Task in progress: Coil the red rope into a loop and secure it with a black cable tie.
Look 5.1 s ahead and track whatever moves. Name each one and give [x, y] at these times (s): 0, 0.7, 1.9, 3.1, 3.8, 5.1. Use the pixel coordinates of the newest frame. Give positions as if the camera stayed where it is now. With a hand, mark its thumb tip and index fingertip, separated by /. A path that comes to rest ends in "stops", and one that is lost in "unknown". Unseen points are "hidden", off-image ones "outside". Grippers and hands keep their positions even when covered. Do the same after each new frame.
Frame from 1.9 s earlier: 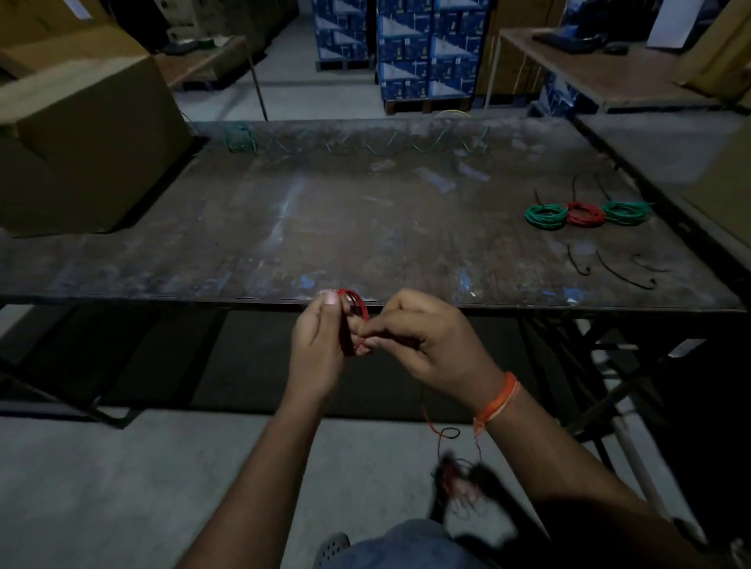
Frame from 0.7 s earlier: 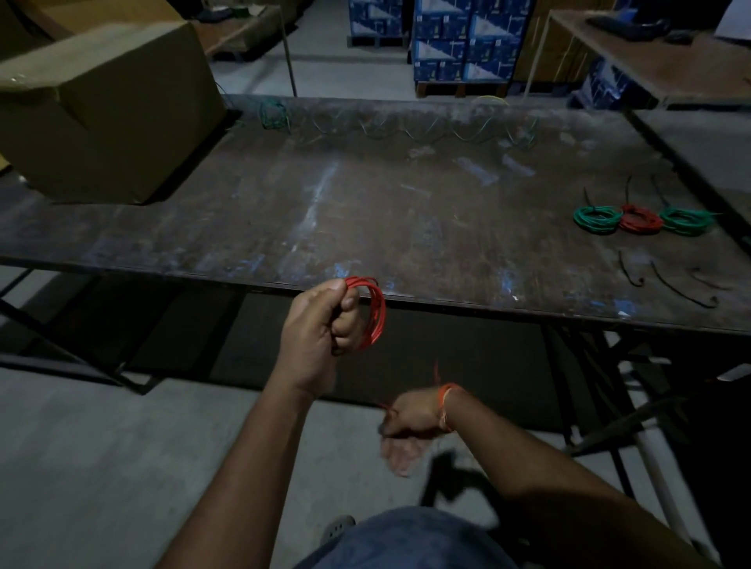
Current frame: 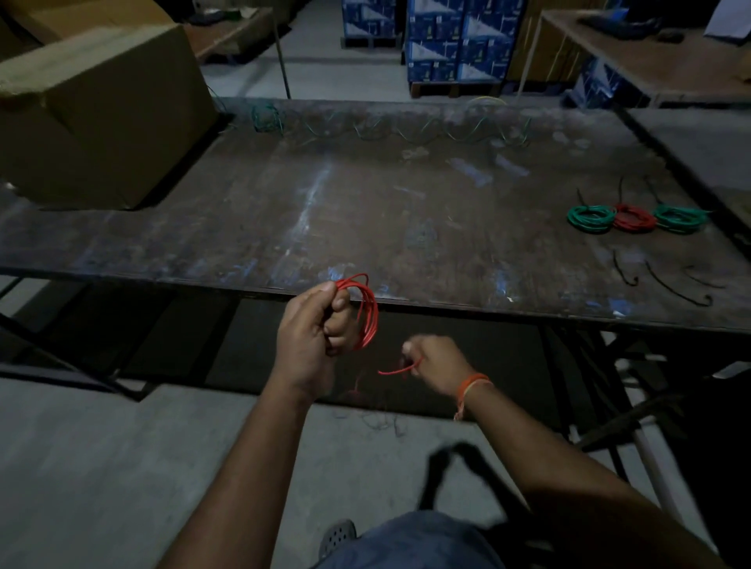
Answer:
red rope: [356, 313] [349, 308] [354, 323] [265, 291] [297, 301] [336, 262]
left hand: [334, 284]/[336, 306] [324, 280]/[331, 302] [337, 290]/[347, 311] [261, 262]/[273, 277] [277, 268]/[278, 292] [314, 243]/[319, 249]
right hand: [408, 334]/[405, 354] [415, 346]/[412, 363] [376, 312]/[365, 323] [284, 304]/[275, 293] [314, 275]/[312, 301] [411, 301]/[403, 298]

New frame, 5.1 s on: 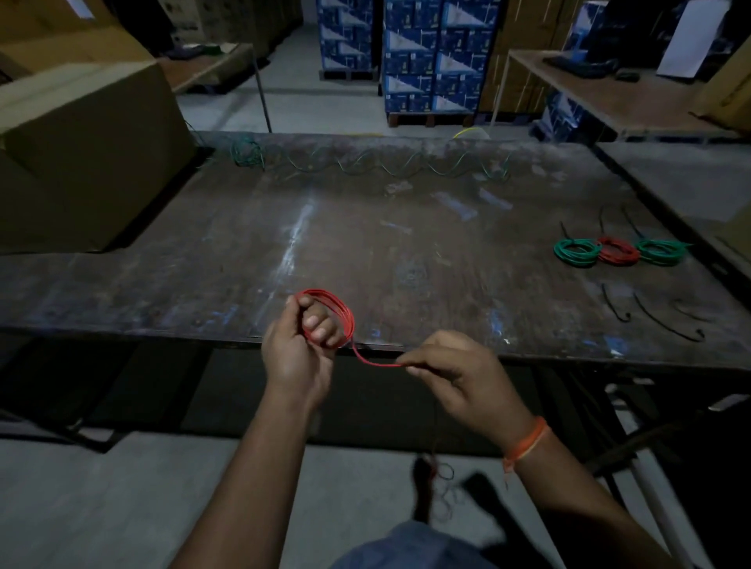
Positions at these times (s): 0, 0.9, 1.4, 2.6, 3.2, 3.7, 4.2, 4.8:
red rope: [326, 319] [369, 350] [374, 365] [322, 346] [311, 357] [287, 380] [273, 386] [269, 400]
left hand: [301, 296]/[308, 304] [341, 311]/[356, 339] [352, 322]/[361, 347] [313, 313]/[328, 348] [299, 331]/[324, 365] [261, 344]/[273, 378] [253, 345]/[267, 375] [249, 353]/[236, 395]
right hand: [410, 361]/[401, 356] [375, 317]/[381, 347] [381, 327]/[381, 357] [338, 378]/[326, 368] [322, 336]/[319, 319] [306, 339]/[297, 362] [295, 339]/[298, 370] [288, 350]/[299, 382]

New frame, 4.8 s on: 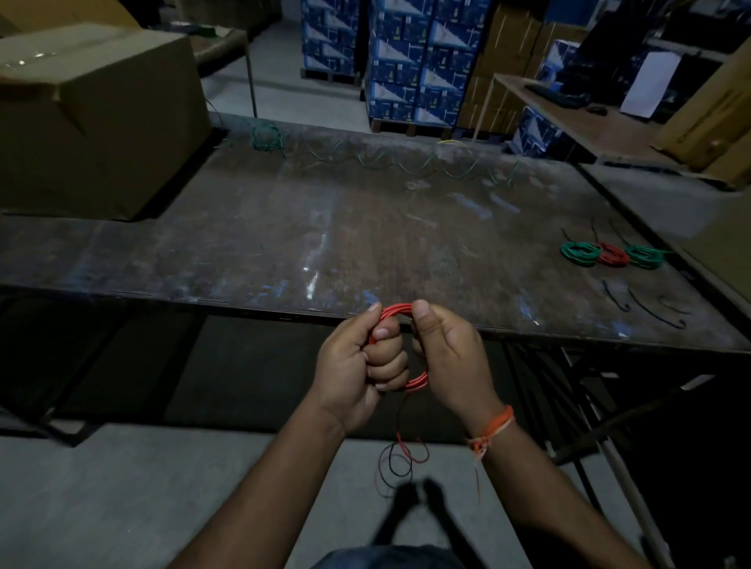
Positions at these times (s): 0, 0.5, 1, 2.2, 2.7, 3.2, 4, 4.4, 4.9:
red rope: [399, 346] [408, 352] [446, 334] [526, 328] [540, 333] [524, 319] [539, 311] [544, 313] [474, 306]
left hand: [378, 305]/[381, 337] [378, 315]/[386, 340] [420, 304]/[426, 320] [500, 308]/[510, 343] [530, 306]/[540, 335] [504, 289]/[526, 308] [521, 277]/[539, 298] [527, 283]/[545, 301] [453, 284]/[470, 294]
right hand: [421, 301]/[409, 336] [430, 305]/[428, 349] [485, 325]/[477, 353] [553, 340]/[556, 330] [540, 303]/[539, 295] [534, 296]/[516, 300] [552, 279]/[540, 307] [560, 283]/[545, 306] [532, 365]/[531, 359]

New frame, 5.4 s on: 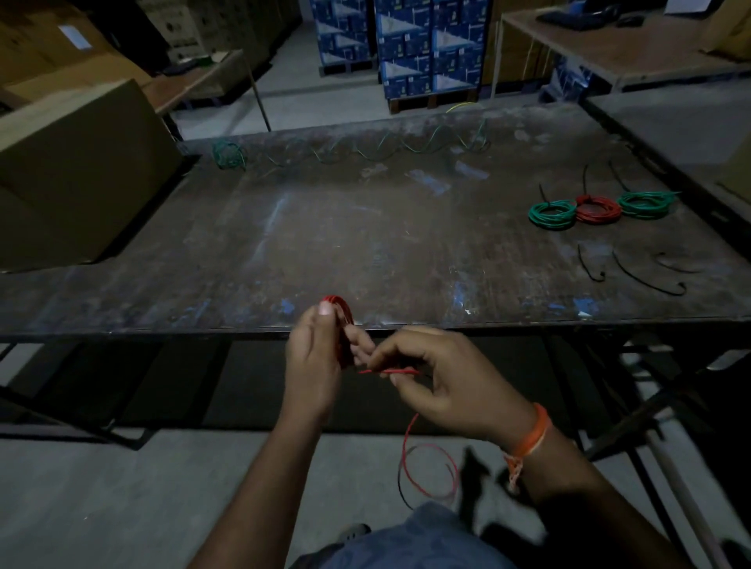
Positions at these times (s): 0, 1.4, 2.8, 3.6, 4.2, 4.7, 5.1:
red rope: [340, 328] [338, 330] [157, 288] [207, 285] [227, 297] [216, 309] [207, 307]
left hand: [326, 304]/[350, 329] [319, 298]/[328, 318] [142, 272]/[141, 280] [199, 263]/[223, 289] [201, 267]/[204, 288] [195, 278]/[197, 296] [182, 283]/[174, 296]
right hand: [398, 373]/[372, 363] [353, 292]/[353, 321] [236, 327]/[238, 326] [212, 270]/[217, 265] [241, 267]/[250, 285] [232, 275]/[252, 295] [221, 321]/[234, 318]

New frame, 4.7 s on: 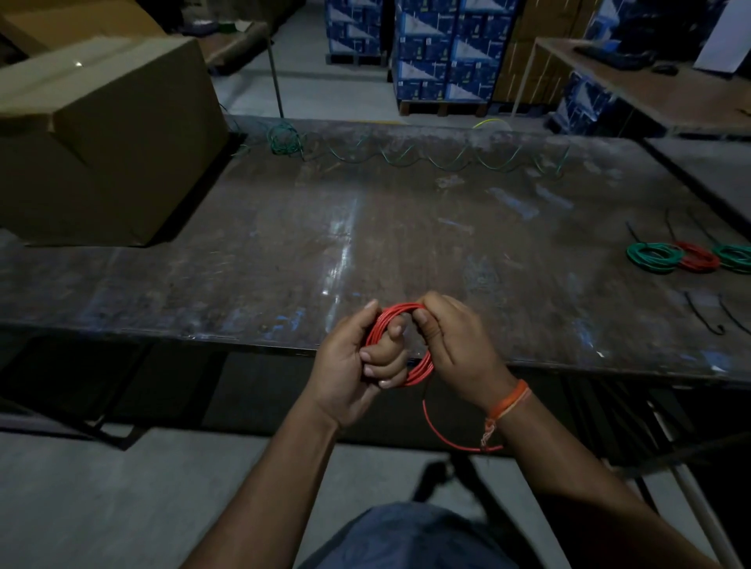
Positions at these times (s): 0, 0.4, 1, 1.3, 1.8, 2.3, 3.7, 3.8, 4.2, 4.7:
red rope: [400, 343] [371, 334] [347, 326] [359, 329] [391, 345] [396, 351] [471, 333] [498, 322] [595, 277] [640, 280]
left hand: [382, 304]/[398, 330] [339, 303]/[346, 321] [319, 295]/[340, 311] [345, 300]/[362, 335] [373, 320]/[378, 351] [372, 322]/[366, 352] [445, 294]/[448, 314] [473, 283]/[475, 298] [574, 244]/[576, 256] [627, 249]/[624, 256]
right hand: [417, 303]/[423, 326] [390, 353]/[386, 347] [381, 407]/[403, 408] [368, 380]/[377, 378] [401, 300]/[407, 301] [434, 295]/[427, 288] [494, 306]/[472, 294] [520, 300]/[499, 289] [616, 261]/[601, 253] [667, 269]/[651, 276]

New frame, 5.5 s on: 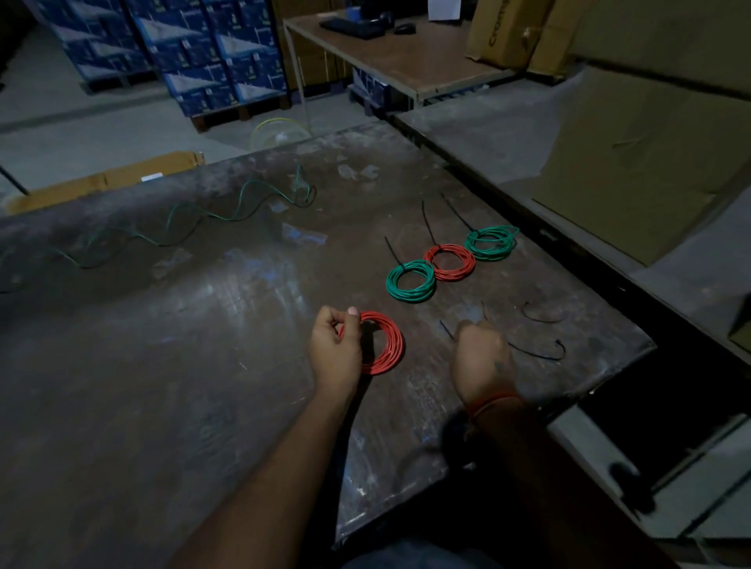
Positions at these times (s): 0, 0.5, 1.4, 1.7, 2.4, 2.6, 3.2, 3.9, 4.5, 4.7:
red rope: [373, 343] [373, 343] [368, 342] [369, 342] [369, 348] [369, 348] [375, 346] [357, 348] stops
black cable tie: [453, 337] [443, 318] [369, 332] [367, 329] [361, 327] [360, 330] [368, 335] [348, 329] stops
left hand: [350, 309]/[348, 329] [349, 308]/[348, 328] [348, 313]/[349, 326] [350, 314]/[349, 326] [359, 322]/[356, 330] [357, 324]/[356, 330] [354, 316]/[355, 327] [340, 316]/[345, 332] [345, 318]/[351, 329] [347, 314]/[351, 330]
right hand: [472, 342]/[463, 334] [449, 327]/[448, 322] [389, 350]/[379, 343] [383, 340]/[375, 340] [377, 337]/[369, 333] [374, 337]/[366, 330] [379, 316]/[382, 310] [368, 340]/[371, 342] [356, 346]/[368, 351] [362, 336]/[365, 340]

